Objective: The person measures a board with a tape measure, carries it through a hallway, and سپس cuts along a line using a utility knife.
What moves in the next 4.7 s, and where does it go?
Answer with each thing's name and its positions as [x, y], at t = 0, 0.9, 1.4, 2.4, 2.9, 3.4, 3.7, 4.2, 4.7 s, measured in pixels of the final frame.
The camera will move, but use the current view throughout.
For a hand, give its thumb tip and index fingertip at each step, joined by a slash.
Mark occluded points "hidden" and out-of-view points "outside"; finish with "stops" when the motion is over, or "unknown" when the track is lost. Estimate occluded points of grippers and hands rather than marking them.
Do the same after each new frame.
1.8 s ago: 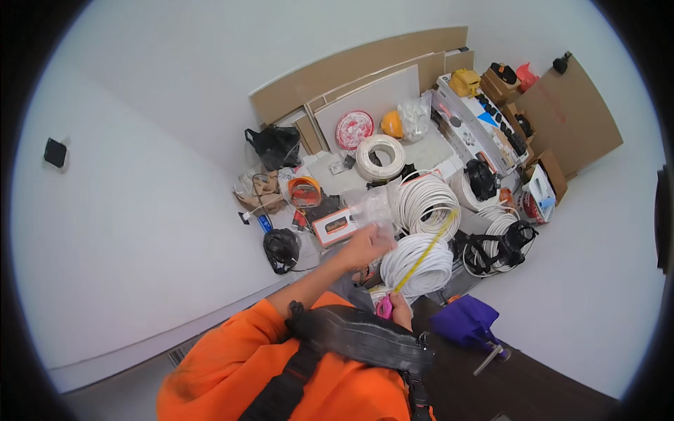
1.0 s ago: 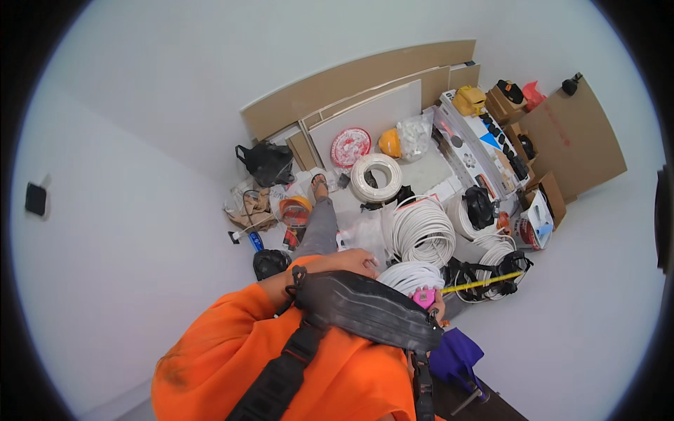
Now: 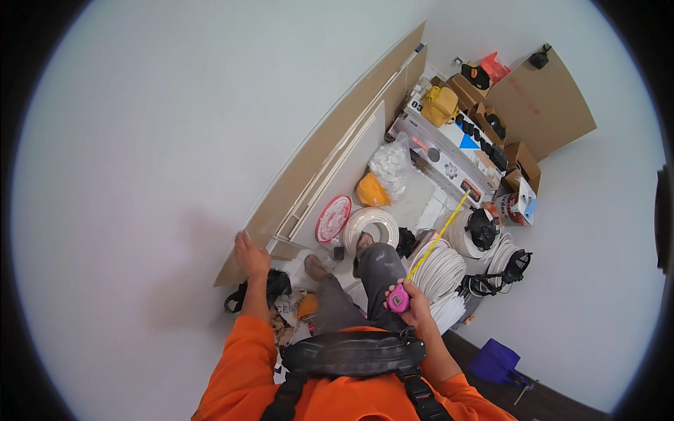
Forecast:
pink tape measure: [398, 300] [407, 256] [391, 236] [341, 248] [327, 246] [311, 250] [293, 257] [262, 299] [250, 303]
large long drywall sheet: [321, 144] [336, 140] [342, 146] [341, 157] [329, 170] stops
left hand: [262, 247]/[244, 232] [267, 255]/[260, 254] [283, 267]/[279, 259] [293, 265]/[286, 260] [309, 249]/[297, 239] [318, 256]/[310, 230] [300, 259]/[294, 242] [267, 302]/[268, 300] [258, 305]/[259, 311]
right hand: [407, 280]/[400, 282] [413, 239]/[407, 242] [399, 220]/[393, 222] [346, 228]/[340, 231] [332, 229]/[325, 231] [315, 237]/[310, 239] [301, 246]/[298, 254] [330, 187]/[325, 192] [338, 160]/[334, 162]

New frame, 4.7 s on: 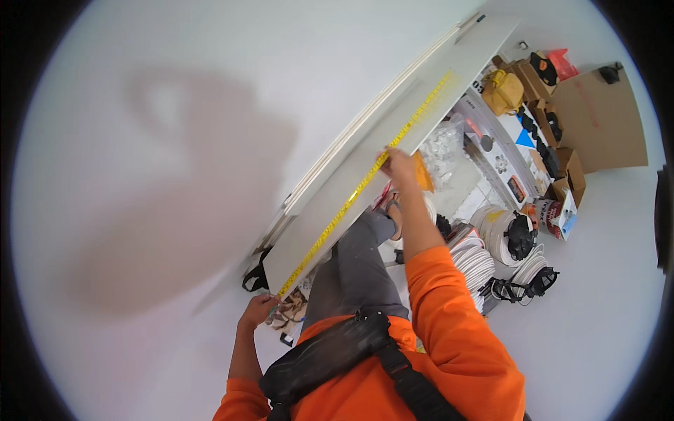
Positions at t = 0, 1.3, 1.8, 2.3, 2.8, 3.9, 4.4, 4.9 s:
pink tape measure: [271, 302] [336, 177] [333, 180] [331, 184] [334, 216] [345, 196] stops
left hand: [279, 299]/[280, 303] [342, 172]/[336, 178] [340, 174]/[334, 180] [337, 178]/[333, 187] [346, 204]/[343, 211] [355, 191]/[352, 198] stops
right hand: [389, 147]/[384, 147] [368, 243]/[364, 242] [367, 243]/[364, 241] [367, 244]/[365, 242] [365, 242]/[363, 240] [399, 121]/[405, 119] [398, 121]/[401, 119] [396, 122]/[399, 119]

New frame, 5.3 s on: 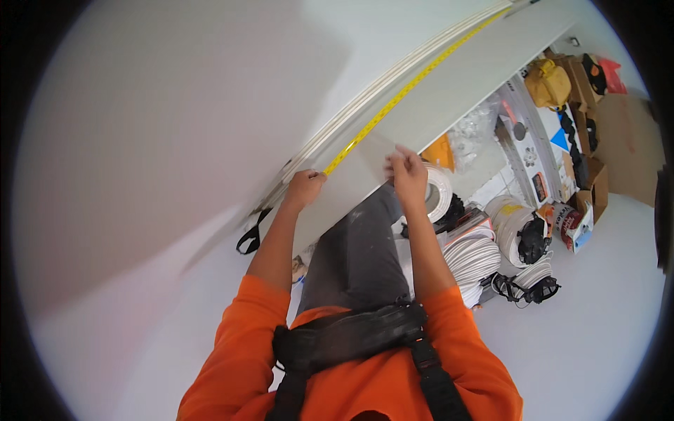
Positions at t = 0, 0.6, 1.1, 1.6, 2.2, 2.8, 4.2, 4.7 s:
pink tape measure: [316, 178] [279, 196] [276, 194] [328, 191] [327, 204] [327, 236] [339, 233] [347, 220]
left hand: [325, 177]/[323, 184] [285, 193]/[284, 198] [281, 190]/[281, 195] [340, 189]/[338, 191] [337, 204]/[331, 208] [342, 241]/[309, 217] [333, 214]/[327, 196] [307, 197]/[314, 191]
right hand: [395, 157]/[396, 149] [368, 231]/[368, 227] [365, 232]/[365, 228] [370, 221]/[369, 218] [377, 203]/[374, 199] [338, 218]/[333, 217] [348, 218]/[336, 204] [370, 207]/[344, 201]

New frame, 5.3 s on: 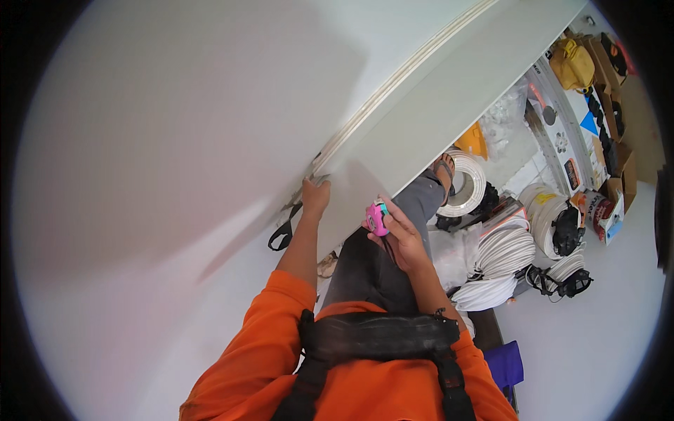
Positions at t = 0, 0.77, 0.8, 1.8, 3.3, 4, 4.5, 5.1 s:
pink tape measure: [377, 219] [427, 204] [429, 202] [419, 192] [436, 200] hidden hidden hidden
large long drywall sheet: [432, 116] [432, 116] [432, 116] [467, 85] [469, 83] [502, 71] [503, 75] [496, 74]
narrow drywall board with red lettering: [392, 75] [392, 75] [392, 75] [392, 75] [392, 75] [438, 36] [438, 37] [430, 39]
stack of narrow drywall offcuts: [396, 82] [402, 60] [400, 58] [439, 45] [433, 59] [471, 45] stops
left hand: [326, 182]/[308, 176] [331, 178]/[309, 163] [331, 176]/[311, 156] [365, 151]/[345, 126] [373, 132]/[357, 119] [370, 128]/[347, 112] [373, 125]/[354, 114] [365, 124]/[346, 111]
right hand: [390, 214]/[381, 199] [434, 187]/[433, 181] [438, 183]/[437, 178] [419, 153]/[414, 162] [435, 164]/[429, 177] [432, 174]/[426, 184] stops

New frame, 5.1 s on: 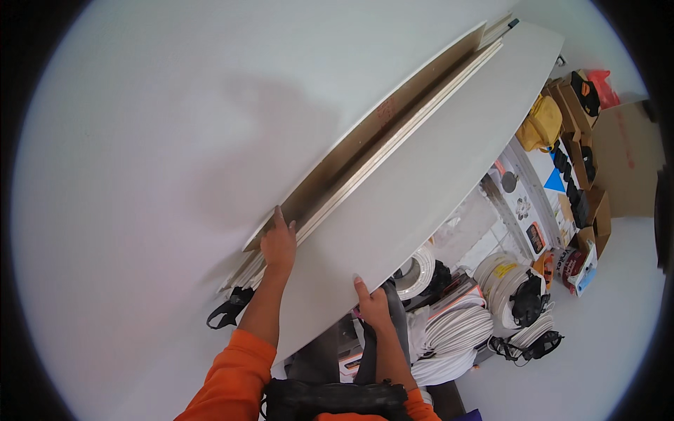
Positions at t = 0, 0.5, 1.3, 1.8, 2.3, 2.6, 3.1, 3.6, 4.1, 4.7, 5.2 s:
pink tape measure: hidden hidden hidden hidden hidden hidden hidden hidden hidden [456, 343] [513, 330]
large long drywall sheet: [427, 174] [428, 178] [434, 176] [433, 176] [431, 171] [429, 169] [429, 160] [419, 165] [466, 93] stops
narrow drywall board with red lettering: [371, 123] [367, 126] [386, 115] [390, 113] [396, 115] [393, 119] [415, 108] [441, 143] [233, 266] [531, 315] [582, 276]
left hand: [293, 223]/[276, 208] [295, 226]/[279, 209] [300, 225]/[290, 217] [332, 189]/[322, 187] [340, 170]/[329, 174] [338, 164]/[326, 167] [351, 129]/[332, 136] [197, 274]/[181, 276] [153, 420]/[153, 420] [250, 378]/[250, 368] [413, 336]/[416, 266]
right hand: [359, 278]/[354, 285] [360, 278]/[355, 287] [359, 282]/[356, 284] [358, 283]/[357, 285] [354, 282]/[351, 285] [352, 280]/[348, 285] [341, 277]/[338, 281] [328, 262]/[334, 274] [288, 231]/[303, 232] [477, 318]/[458, 293] [554, 289]/[522, 302]

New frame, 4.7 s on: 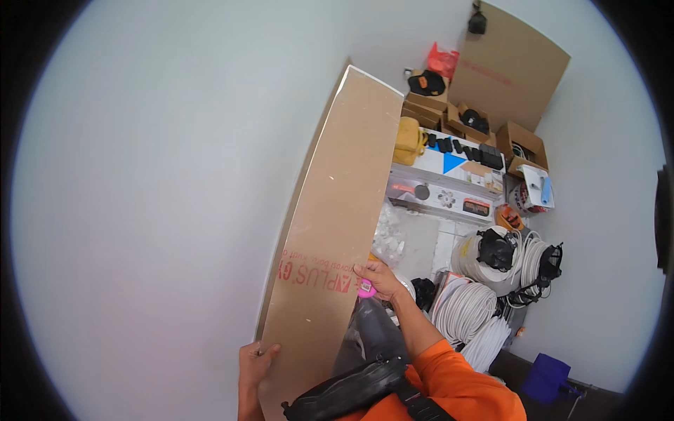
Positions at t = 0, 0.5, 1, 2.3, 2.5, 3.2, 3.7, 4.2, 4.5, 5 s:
pink tape measure: [365, 287] [390, 263] [403, 326] outside outside outside outside outside hidden hidden
narrow drywall board with red lettering: [326, 242] [384, 214] [411, 255] outside outside outside outside outside outside outside
left hand: [277, 347]/[277, 344] [331, 289]/[315, 263] [349, 306]/[350, 296] outside outside outside outside outside outside outside
right hand: [356, 268]/[346, 265] [384, 230]/[384, 249] [402, 299]/[401, 297] outside outside outside outside outside outside outside

